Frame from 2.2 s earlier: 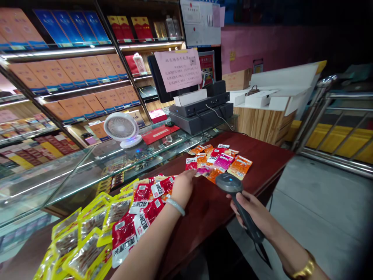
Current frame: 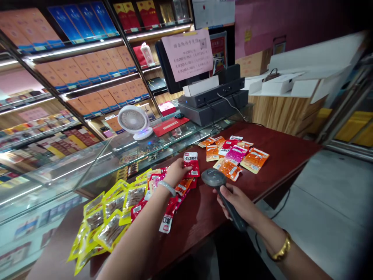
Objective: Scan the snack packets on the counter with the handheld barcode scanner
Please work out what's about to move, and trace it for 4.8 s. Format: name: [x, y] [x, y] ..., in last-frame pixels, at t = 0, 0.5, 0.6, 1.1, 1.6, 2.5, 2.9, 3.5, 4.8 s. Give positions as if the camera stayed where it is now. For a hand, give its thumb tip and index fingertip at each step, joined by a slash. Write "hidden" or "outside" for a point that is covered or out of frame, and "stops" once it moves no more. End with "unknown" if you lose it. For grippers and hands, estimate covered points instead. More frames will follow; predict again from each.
handheld barcode scanner: [223, 194] [221, 195] [225, 193] [240, 190] [233, 190] [235, 202] [260, 206] [234, 199] [221, 183]
red and white snack packet: hidden [161, 176] [169, 175] hidden hidden hidden hidden hidden hidden
orange snack packet: [212, 153] [212, 153] [212, 153] [214, 150] [209, 158] [153, 189] [153, 189] [153, 189] hidden
orange snack packet: [228, 169] [228, 169] [228, 169] [228, 169] [228, 169] [228, 169] [228, 169] [210, 171] hidden
right hand: [220, 186]/[217, 193] [218, 191]/[218, 197] [222, 188]/[220, 194] [236, 183]/[230, 187] [231, 183]/[227, 191] [231, 195]/[228, 200] [256, 197]/[249, 201] [233, 190]/[226, 196] [222, 176]/[214, 184]

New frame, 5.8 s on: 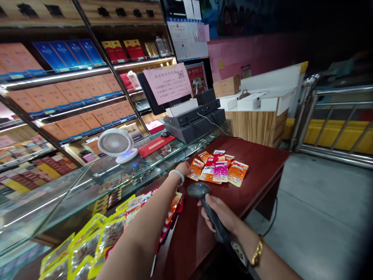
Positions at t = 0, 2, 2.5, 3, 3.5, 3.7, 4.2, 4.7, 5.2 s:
handheld barcode scanner: [209, 208] [244, 217] [227, 219] [211, 224] [225, 218] [231, 216] [230, 206] [212, 222] [220, 222]
orange snack packet: [195, 169] [137, 212] [137, 212] hidden hidden hidden hidden hidden hidden
magenta snack packet: [220, 171] [216, 172] [194, 182] [137, 210] stops
red and white snack packet: [209, 165] [209, 165] [209, 165] [209, 165] [209, 165] [209, 165] [200, 181] [174, 243] [174, 243]
left hand: [192, 172]/[189, 170] [219, 175]/[214, 175] [193, 184]/[190, 184] [136, 212]/[128, 208] [200, 174]/[195, 175] [213, 168]/[203, 167] [198, 187]/[191, 178] [151, 191]/[149, 188] [203, 249]/[201, 213]
right hand: [206, 193]/[200, 204] [240, 206]/[235, 212] [223, 210]/[219, 216] [206, 217]/[208, 223] [219, 211]/[218, 217] [225, 209]/[223, 215] [226, 199]/[223, 205] [207, 214]/[209, 221] [214, 216]/[217, 223]

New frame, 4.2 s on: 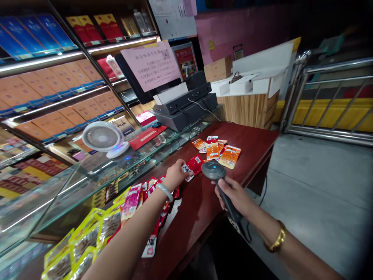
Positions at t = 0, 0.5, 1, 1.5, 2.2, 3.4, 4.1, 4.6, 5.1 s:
handheld barcode scanner: [223, 187] [206, 202] [213, 202] [228, 197] [209, 210] [231, 184] [212, 194] [211, 188] [216, 185]
red and white snack packet: [193, 166] [168, 225] stops
orange snack packet: [204, 164] [204, 164] [204, 164] [205, 165] [178, 184] [176, 207] stops
orange snack packet: [213, 151] [213, 151] [213, 151] [213, 151] [213, 151] [207, 160] [174, 188] [176, 186] [178, 183]
orange snack packet: [200, 144] [200, 144] [200, 144] [200, 144] [200, 144] [200, 144] [200, 144] [199, 144] [192, 151]
left hand: [192, 173]/[185, 165] [146, 182]/[143, 178] [199, 227]/[196, 196] [203, 168]/[201, 158] [178, 181]/[178, 178] [199, 166]/[197, 165] [162, 193]/[163, 191] [197, 144]/[193, 151] [189, 152]/[186, 154]
right hand: [218, 180]/[216, 186] [201, 196]/[203, 202] [208, 197]/[210, 203] [223, 192]/[222, 196] [205, 205]/[206, 212] [229, 177]/[225, 183] [209, 186]/[208, 193] [210, 180]/[206, 189] [215, 177]/[209, 185]

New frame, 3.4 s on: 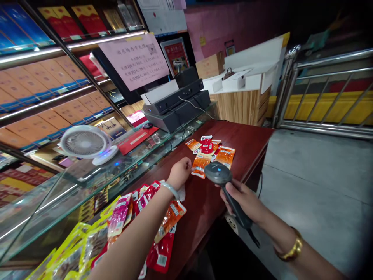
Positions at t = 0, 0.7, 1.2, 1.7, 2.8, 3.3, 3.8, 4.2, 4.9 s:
handheld barcode scanner: [227, 190] [206, 203] [206, 195] [211, 192] [245, 205] [256, 206] [246, 207] [236, 208] [246, 201]
orange snack packet: [200, 165] [163, 200] [165, 199] [167, 197] [167, 197] [167, 197] [167, 197] hidden hidden
orange snack packet: [194, 145] [194, 145] [193, 144] [185, 153] [173, 187] stops
large orange snack packet: [224, 157] [224, 157] [224, 157] [224, 157] [224, 157] [226, 157] [216, 166] [190, 186] [188, 192]
left hand: [193, 169]/[191, 168] [153, 203]/[154, 200] [191, 145]/[186, 152] [182, 154]/[179, 156] [225, 161]/[214, 160] [223, 161]/[212, 160] [208, 168]/[203, 169] [181, 180]/[178, 178] [220, 179]/[221, 164]
right hand: [224, 183]/[220, 189] [203, 195]/[202, 202] [204, 187]/[201, 197] [209, 184]/[204, 191] [243, 198]/[238, 204] [252, 196]/[245, 201] [245, 198]/[236, 202] [235, 200]/[229, 205] [243, 194]/[239, 201]

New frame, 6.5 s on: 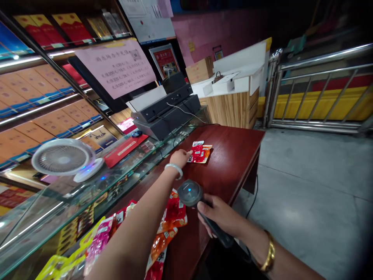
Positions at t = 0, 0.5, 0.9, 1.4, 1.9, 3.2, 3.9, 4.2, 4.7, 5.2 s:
handheld barcode scanner: [202, 210] [207, 203] [203, 217] [208, 223] [221, 207] [235, 217] [206, 250] [205, 255] [204, 249] [214, 251]
red and white snack packet: [196, 156] [196, 160] [182, 175] [170, 195] stops
red and white snack packet: [198, 145] [198, 145] [198, 145] [198, 145] [193, 163] hidden hidden [173, 204] stops
orange snack packet: [206, 153] [206, 153] [206, 153] [206, 153] [206, 153] [206, 154] [173, 183] [163, 189] [151, 203] [148, 205]
left hand: [193, 152]/[188, 156] [188, 157]/[184, 159] [174, 174]/[171, 177] [173, 177]/[167, 180] [196, 168]/[186, 157] [204, 159]/[200, 158] [162, 190]/[165, 191] [150, 197]/[156, 197] [143, 205]/[140, 197] [177, 221]/[172, 195]
right hand: [198, 203]/[197, 209] [203, 193]/[198, 200] [200, 206]/[197, 215] [202, 215]/[203, 221] [216, 201]/[215, 206] [229, 209]/[227, 216] [198, 244]/[203, 249] [197, 248]/[202, 254] [197, 245]/[201, 246] [208, 244]/[212, 249]

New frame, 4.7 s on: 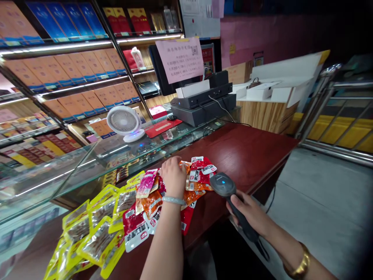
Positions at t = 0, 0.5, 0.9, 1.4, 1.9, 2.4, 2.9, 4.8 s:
handheld barcode scanner: [233, 201] [241, 204] [239, 210] [248, 206] [249, 203] [247, 198] [249, 197] [250, 185]
red and white snack packet: [197, 163] [197, 163] [197, 163] hidden hidden hidden hidden [217, 149]
red and white snack packet: [207, 169] [207, 169] [207, 169] [206, 170] [205, 165] [207, 164] [210, 164] [241, 157]
left hand: [183, 164]/[180, 159] [205, 185]/[203, 166] [197, 172]/[202, 170] [199, 165]/[198, 171] [204, 169]/[206, 160] [199, 161]/[197, 169] [202, 163]/[201, 170] [217, 144]/[214, 143]
right hand: [229, 195]/[227, 202] [238, 197]/[237, 205] [237, 200]/[235, 208] [249, 196]/[242, 202] [251, 193]/[242, 198] [248, 189]/[238, 190] [250, 188]/[238, 189] [249, 173]/[240, 181]

